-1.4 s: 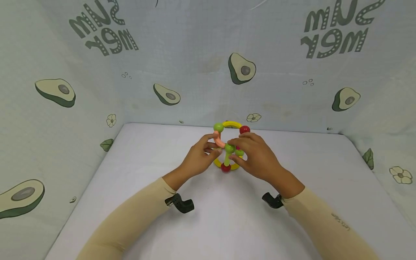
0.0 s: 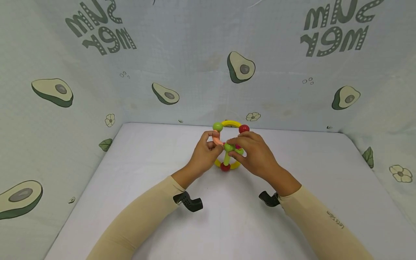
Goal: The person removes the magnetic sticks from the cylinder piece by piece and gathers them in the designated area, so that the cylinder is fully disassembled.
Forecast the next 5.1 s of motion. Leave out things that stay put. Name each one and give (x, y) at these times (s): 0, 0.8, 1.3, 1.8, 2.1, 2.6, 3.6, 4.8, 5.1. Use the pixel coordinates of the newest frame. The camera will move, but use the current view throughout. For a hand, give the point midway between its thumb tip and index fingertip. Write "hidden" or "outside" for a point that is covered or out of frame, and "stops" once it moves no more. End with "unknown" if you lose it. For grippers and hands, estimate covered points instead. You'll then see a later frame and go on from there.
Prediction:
curved peach magnetic stick: (216, 140) (215, 139) (213, 140) (212, 140) (212, 140) (212, 139) (211, 139) (213, 148) (214, 149)
green magnetic ball: (217, 127) (217, 127) (217, 127) (217, 127) (217, 127) (217, 127) (217, 127) (214, 134) (213, 136)
curved yellow magnetic stick: (231, 123) (231, 123) (231, 123) (231, 123) (231, 123) (231, 123) (231, 123) (224, 125) (222, 126)
left hand: (229, 140) (224, 141) (222, 147) (220, 147) (219, 146) (218, 151) (220, 154) (219, 159) (218, 161)
right hand: (237, 151) (237, 151) (237, 151) (238, 151) (238, 151) (247, 148) (247, 164) stops

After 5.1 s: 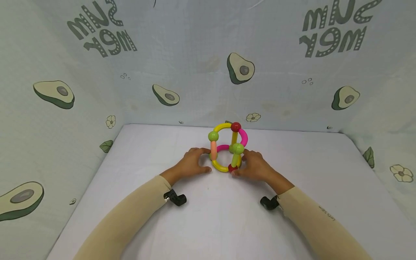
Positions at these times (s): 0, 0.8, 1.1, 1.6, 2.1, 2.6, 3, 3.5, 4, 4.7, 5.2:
curved peach magnetic stick: (214, 149) (219, 154) (222, 154) (226, 155) (232, 155) (236, 154) (238, 154) (239, 153) (238, 153) (239, 161) (239, 161)
green magnetic ball: (213, 136) (214, 141) (215, 143) (217, 145) (220, 147) (224, 148) (226, 149) stops
straight peach magnetic stick: hidden (213, 153) (214, 153) (216, 156) (219, 158) (222, 160) (224, 161) (225, 160) (225, 160) hidden hidden
curved yellow magnetic stick: (222, 126) (216, 128) (214, 130) (212, 132) (211, 136) (212, 139) stops
left hand: (218, 161) (218, 166) (218, 168) (219, 171) (221, 175) (225, 177) (227, 179) (224, 158) (237, 152) (239, 150) (240, 150)
right hand: (244, 165) (249, 166) (249, 164) (249, 160) (248, 159) (247, 158) (247, 158) (251, 155) (247, 153) (245, 160) (244, 164)

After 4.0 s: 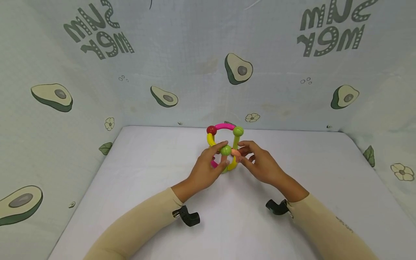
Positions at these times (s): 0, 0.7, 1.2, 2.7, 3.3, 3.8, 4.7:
curved peach magnetic stick: (237, 154) (237, 162) (238, 162) (266, 163) (277, 163) (280, 167) (282, 169)
right hand: (246, 153) (243, 161) (243, 164) (272, 165) (283, 165) (286, 168) (287, 170)

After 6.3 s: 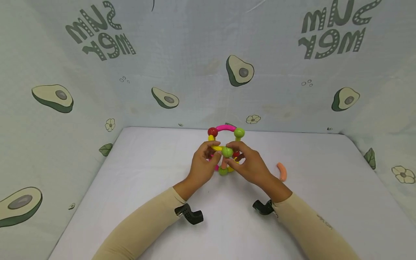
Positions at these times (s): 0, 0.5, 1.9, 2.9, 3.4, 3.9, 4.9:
left hand: (228, 149) (228, 149) (217, 148) (210, 154) (229, 166) (234, 163) (234, 165)

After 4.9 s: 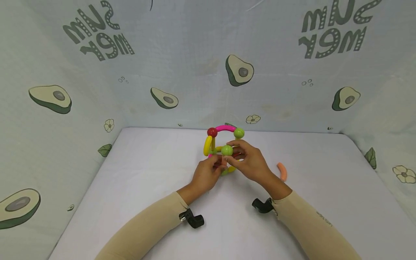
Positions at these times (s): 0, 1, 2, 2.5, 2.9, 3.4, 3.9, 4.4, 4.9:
green magnetic ball: (227, 151) (253, 141) (255, 134) (254, 134) (254, 134) (254, 136) stops
right hand: (234, 153) (261, 142) (263, 135) (263, 134) (263, 135) (263, 138) (264, 136) (261, 140) (239, 157)

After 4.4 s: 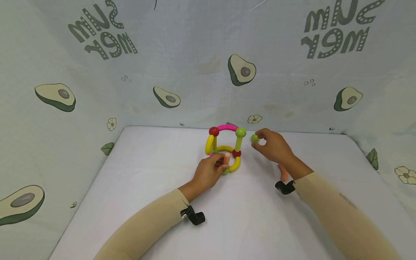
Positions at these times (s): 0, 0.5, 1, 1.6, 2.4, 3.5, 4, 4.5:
straight peach magnetic stick: (227, 160) (227, 160) (226, 159) (225, 160) (225, 161) (229, 151) (236, 158) (246, 157)
right hand: (263, 140) (240, 156) (232, 158) (232, 158) (233, 158) (240, 146) (247, 154) (262, 157)

